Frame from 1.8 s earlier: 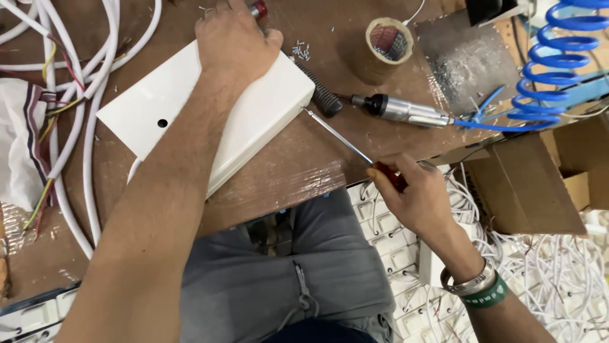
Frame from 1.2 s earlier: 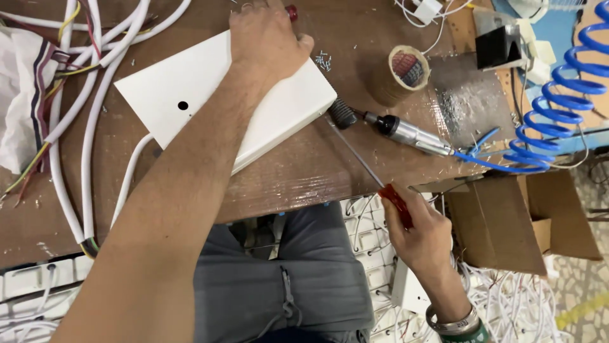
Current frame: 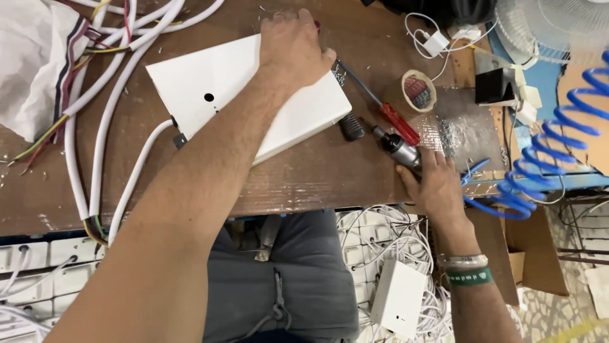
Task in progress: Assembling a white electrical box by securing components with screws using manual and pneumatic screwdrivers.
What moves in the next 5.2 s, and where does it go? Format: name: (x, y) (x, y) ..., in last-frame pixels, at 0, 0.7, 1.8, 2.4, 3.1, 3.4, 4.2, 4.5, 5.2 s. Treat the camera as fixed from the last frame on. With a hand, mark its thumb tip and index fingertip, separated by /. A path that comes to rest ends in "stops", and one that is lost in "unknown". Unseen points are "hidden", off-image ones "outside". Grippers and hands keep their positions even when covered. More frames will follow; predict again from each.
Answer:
silver pneumatic screwdriver with blue coiled hose: (407, 155) (386, 199) (367, 190) (371, 184) stops
right hand: (402, 168)/(421, 149) (402, 219)/(377, 200) (385, 195)/(365, 186) (365, 196)/(381, 172) (376, 190)/(372, 175) (375, 188)/(369, 178) (377, 185)/(369, 178) (377, 184)/(368, 180) (379, 182)/(370, 193)

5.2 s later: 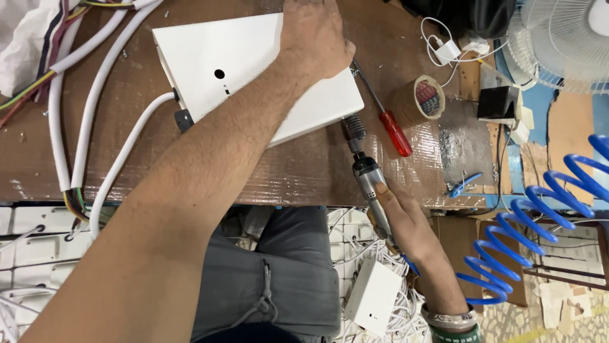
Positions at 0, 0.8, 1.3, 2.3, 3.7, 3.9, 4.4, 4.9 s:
left hand: (343, 38)/(320, 25) (346, 39)/(325, 33) (345, 37)/(321, 23) (343, 36)/(318, 15) (343, 35)/(317, 21) (344, 36)/(317, 13) (344, 35)/(318, 17) (344, 36)/(321, 21)
right hand: (384, 188)/(372, 197) (384, 187)/(372, 201) (380, 185)/(366, 191) (380, 187)/(365, 184) (380, 184)/(364, 192) (379, 185)/(363, 192) (379, 185)/(365, 195) (368, 204)/(370, 177)

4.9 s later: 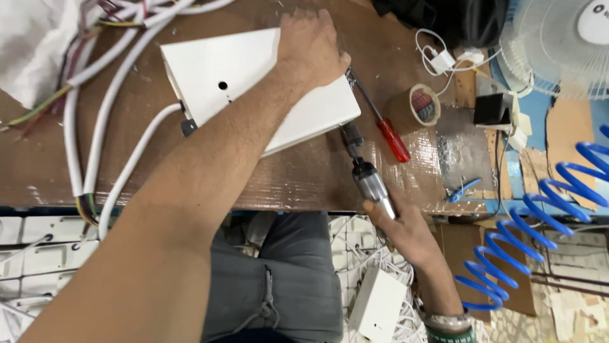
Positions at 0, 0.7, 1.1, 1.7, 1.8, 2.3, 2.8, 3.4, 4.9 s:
white electrical box: (261, 90) (266, 88) (271, 96) (262, 93) (264, 91) (265, 87) (265, 87) (265, 87) (263, 94)
red-handled screwdriver: (381, 120) (381, 120) (381, 120) (381, 120) (381, 120) (374, 116) (367, 198) (280, 245) (279, 254)
silver pneumatic screwdriver with blue coiled hose: (375, 191) (425, 183) (434, 188) (423, 186) (423, 185) (407, 173) stops
left hand: (340, 49)/(317, 36) (300, 91)/(303, 62) (277, 131)/(278, 105) (229, 178)/(221, 150) (234, 174)/(227, 150) (223, 221)/(212, 198) (240, 231)/(244, 216) (232, 185)/(244, 171) (226, 41)/(196, 59)
right hand: (367, 207)/(369, 182) (414, 200)/(440, 185) (397, 186)/(425, 169) (408, 197)/(433, 188) (404, 197)/(433, 186) (370, 128)/(385, 111) (358, 213)/(360, 201) (282, 270)/(283, 242) (282, 280)/(293, 255)

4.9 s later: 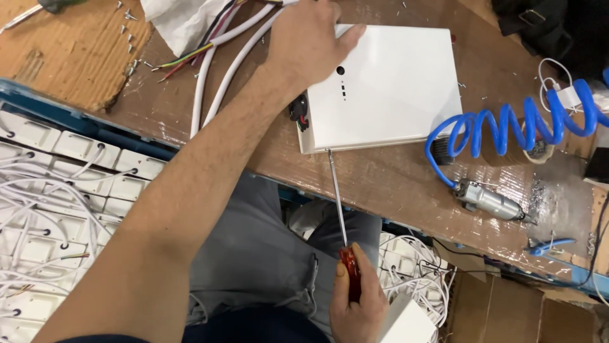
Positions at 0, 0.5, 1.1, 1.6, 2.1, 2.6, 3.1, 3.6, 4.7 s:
white electrical box: (378, 86) (380, 85) (380, 85) (380, 85) (384, 86) (398, 86) (399, 92) (402, 94) (402, 81)
red-handled screwdriver: (344, 243) (346, 241) (345, 241) (346, 240) (350, 238) (371, 237) (382, 237) (382, 240) (537, 266)
left hand: (359, 28)/(325, 40) (361, 27)/(327, 38) (359, 24)/(332, 25) (358, 24)/(342, 18) (360, 26)/(342, 33) (367, 44)/(349, 45) (370, 46)/(353, 46) (360, 36)/(347, 28) (342, 73)/(318, 38)
right hand: (339, 269)/(357, 249) (340, 267)/(357, 247) (339, 268)/(357, 247) (339, 267)/(356, 245) (341, 265)/(360, 244) (376, 252)/(364, 240) (360, 261)/(367, 242) (362, 263)/(381, 248) (474, 256)/(481, 255)

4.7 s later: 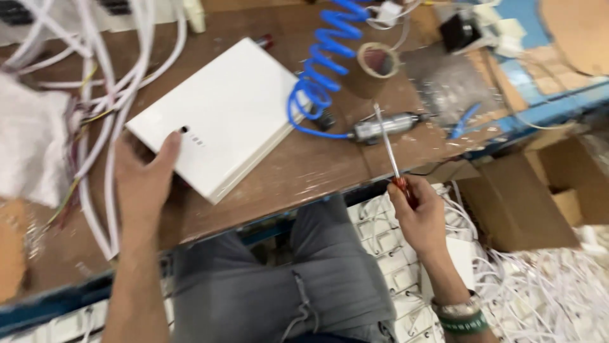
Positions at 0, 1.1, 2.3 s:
red-handled screwdriver: (396, 171) (393, 76) (393, 76)
silver pneumatic screwdriver with blue coiled hose: (387, 127) (394, 131) (412, 101)
left hand: (182, 141)/(148, 132) (179, 151)/(158, 141) (175, 146)/(141, 140)
right hand: (389, 189)/(395, 184) (358, 146)/(372, 116) (249, 63)/(278, 79)

